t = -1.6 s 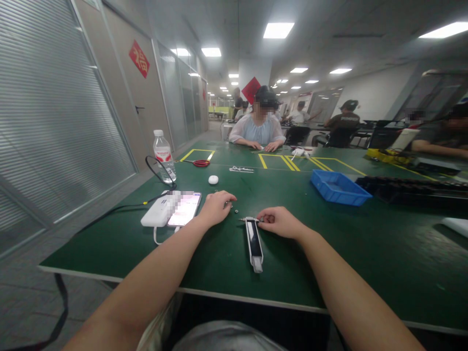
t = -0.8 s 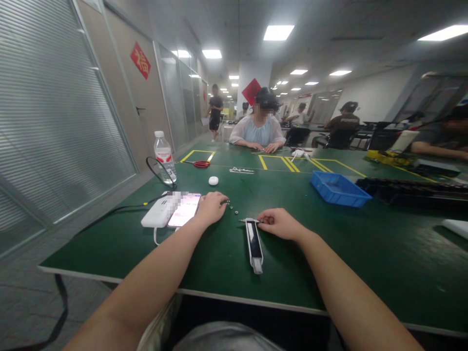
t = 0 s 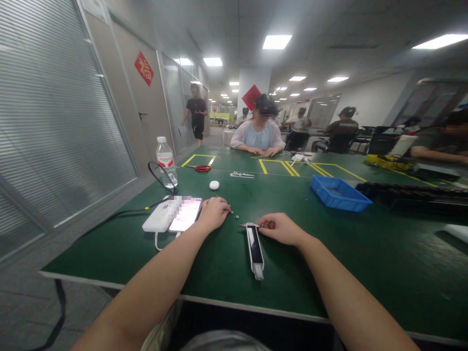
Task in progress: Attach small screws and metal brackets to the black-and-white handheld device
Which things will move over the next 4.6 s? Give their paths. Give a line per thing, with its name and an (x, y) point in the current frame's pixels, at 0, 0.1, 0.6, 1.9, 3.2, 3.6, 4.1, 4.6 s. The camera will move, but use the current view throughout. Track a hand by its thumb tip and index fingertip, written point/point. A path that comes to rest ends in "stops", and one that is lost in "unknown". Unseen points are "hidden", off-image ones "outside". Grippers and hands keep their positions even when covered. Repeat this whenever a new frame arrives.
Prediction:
left hand: (228, 211)/(230, 213) (228, 210)/(230, 212) (236, 210)/(239, 212) (237, 219)/(240, 225) (238, 224)/(242, 226) (237, 225)/(242, 227) stops

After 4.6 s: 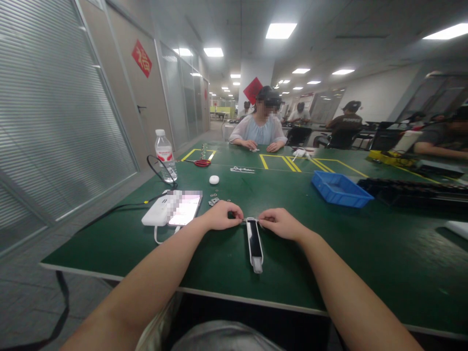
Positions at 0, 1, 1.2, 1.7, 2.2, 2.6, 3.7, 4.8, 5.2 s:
left hand: (240, 222)/(242, 221) (238, 221)/(243, 221) (238, 220)/(242, 219) (238, 220)/(241, 220) (239, 223)/(242, 220) (240, 225)/(242, 220) (238, 222)/(242, 220) (233, 217)/(244, 201) (225, 208)/(233, 196)

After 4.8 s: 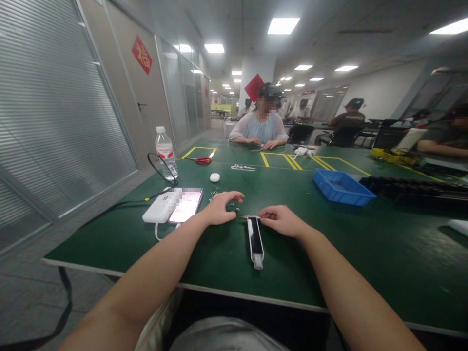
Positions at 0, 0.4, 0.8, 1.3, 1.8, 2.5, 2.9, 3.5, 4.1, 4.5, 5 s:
left hand: (234, 214)/(245, 198) (226, 205)/(234, 193) (228, 200)/(234, 198) (249, 208)/(254, 204) (253, 214)/(259, 212) (247, 212)/(254, 210) (244, 216)/(247, 216) (245, 220)/(249, 218) stops
right hand: (262, 220)/(258, 221) (260, 220)/(258, 221) (260, 220)/(257, 220) (260, 207)/(258, 210) (255, 214)/(255, 214) (266, 211)/(266, 214) (268, 216)/(266, 219) (266, 219)/(265, 220) (264, 221)/(261, 214) (263, 222)/(261, 215) (260, 221)/(258, 215)

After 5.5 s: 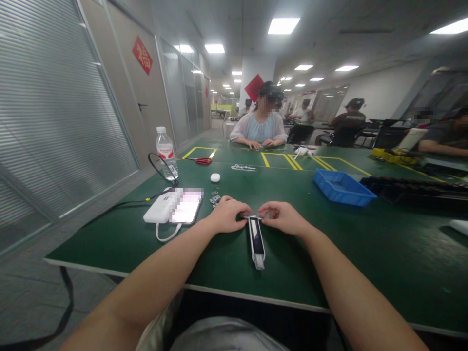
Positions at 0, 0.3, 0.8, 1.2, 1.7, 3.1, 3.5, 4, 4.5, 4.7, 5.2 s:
small metal bracket: hidden hidden hidden hidden hidden hidden hidden (228, 201) (254, 200) (258, 199) (267, 196)
left hand: (245, 222)/(250, 216) (245, 220)/(249, 214) (243, 217)/(241, 219) (245, 218)/(244, 218) (246, 219)/(244, 218) (225, 202)/(231, 197) (222, 202)/(227, 200) (225, 197)/(230, 195) (250, 207)/(256, 207) (256, 214)/(262, 214) (237, 198)/(243, 197)
right hand: (262, 222)/(259, 214) (262, 223)/(259, 216) (261, 222)/(262, 221) (262, 222)/(262, 222) (262, 222)/(262, 222) (263, 222)/(261, 220) (263, 222)/(261, 220) (263, 222)/(261, 220) (265, 203)/(262, 196) (261, 206)/(259, 202) (271, 199)/(274, 193)

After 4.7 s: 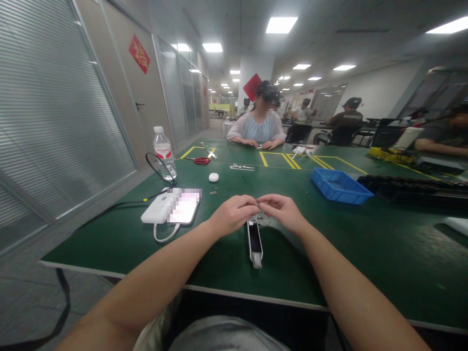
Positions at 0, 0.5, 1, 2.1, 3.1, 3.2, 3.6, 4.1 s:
small metal bracket: (256, 199) (265, 196) (266, 213) (263, 218) stops
small metal bracket: hidden (239, 201) (235, 210) (238, 220) stops
left hand: (254, 214)/(260, 214) (235, 198)/(241, 197) (230, 207)/(236, 205) (234, 218)/(241, 218) stops
right hand: (259, 206)/(257, 202) (269, 198)/(272, 193) (269, 217)/(269, 210) (267, 221)/(266, 217) (263, 222)/(262, 215) (263, 222)/(262, 216) (264, 221)/(261, 216) (262, 222)/(259, 219)

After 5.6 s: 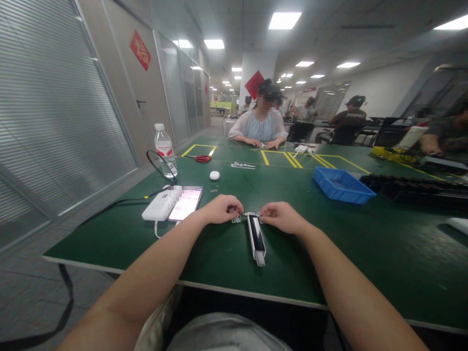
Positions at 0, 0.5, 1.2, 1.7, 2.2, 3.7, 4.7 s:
left hand: (238, 216)/(242, 214) (237, 215)/(240, 214) (238, 216)/(242, 213) (242, 219)/(243, 214) (243, 219)/(243, 214) (241, 226)/(240, 213) (242, 223)/(242, 213)

